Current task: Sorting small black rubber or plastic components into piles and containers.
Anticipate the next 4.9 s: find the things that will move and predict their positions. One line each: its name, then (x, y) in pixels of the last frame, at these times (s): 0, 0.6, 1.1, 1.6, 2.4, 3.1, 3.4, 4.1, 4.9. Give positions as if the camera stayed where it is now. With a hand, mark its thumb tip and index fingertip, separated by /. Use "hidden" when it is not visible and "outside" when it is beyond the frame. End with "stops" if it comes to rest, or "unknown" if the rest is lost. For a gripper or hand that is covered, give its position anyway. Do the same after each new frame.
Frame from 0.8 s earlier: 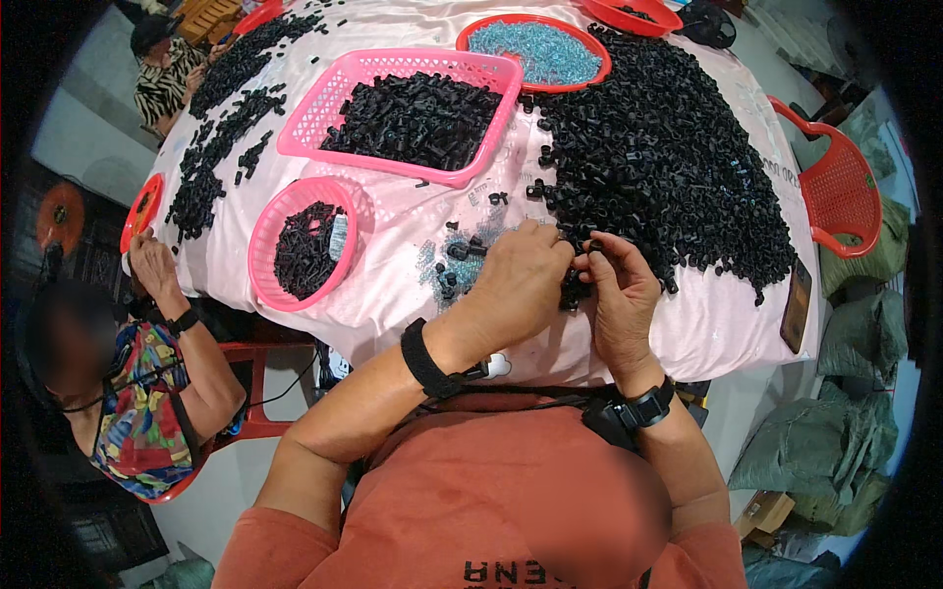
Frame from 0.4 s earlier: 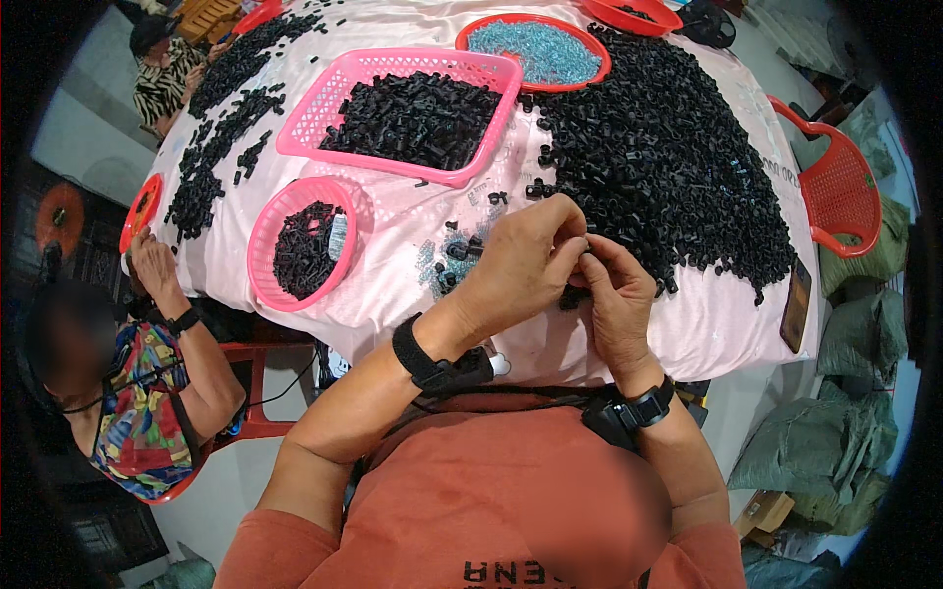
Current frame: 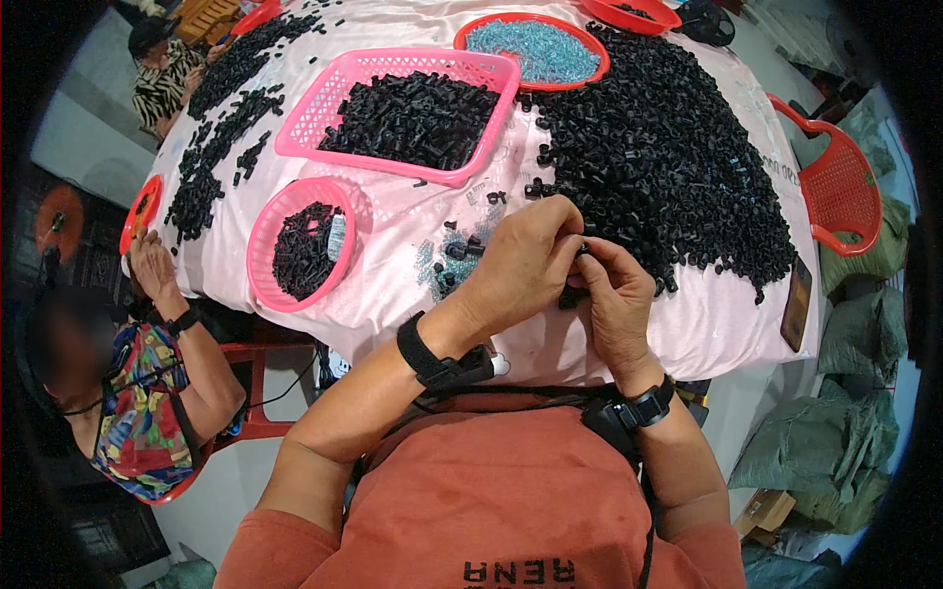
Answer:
small black plastic cap: (582, 249) (594, 242) (603, 242) (589, 240) (592, 248) (589, 248) hidden hidden hidden
left hand: (577, 235)/(571, 231) (575, 242)/(577, 238) (552, 279)/(557, 273) (582, 238)/(575, 225) (584, 263)/(587, 243) (577, 267)/(590, 227) (583, 271)/(596, 230) (585, 273)/(596, 240) (590, 252)/(589, 246)
right hand: (583, 256)/(577, 240) (592, 253)/(588, 239) (601, 250)/(597, 233) (588, 253)/(583, 239) (595, 252)/(581, 246) stops

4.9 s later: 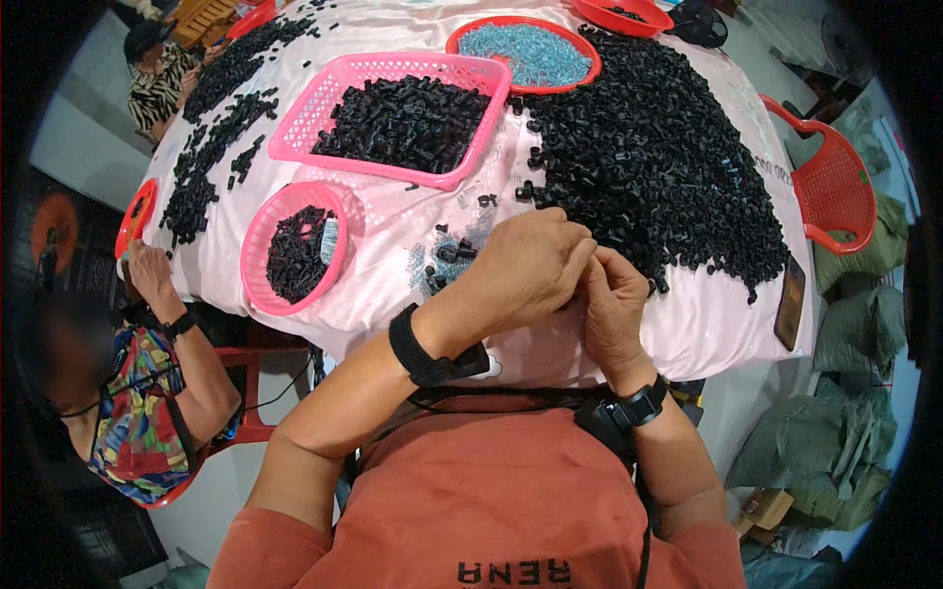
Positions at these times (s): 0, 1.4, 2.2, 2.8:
left hand: (580, 254)/(579, 248) (560, 260)/(579, 234) (572, 249)/(577, 240) (574, 273)/(582, 243)

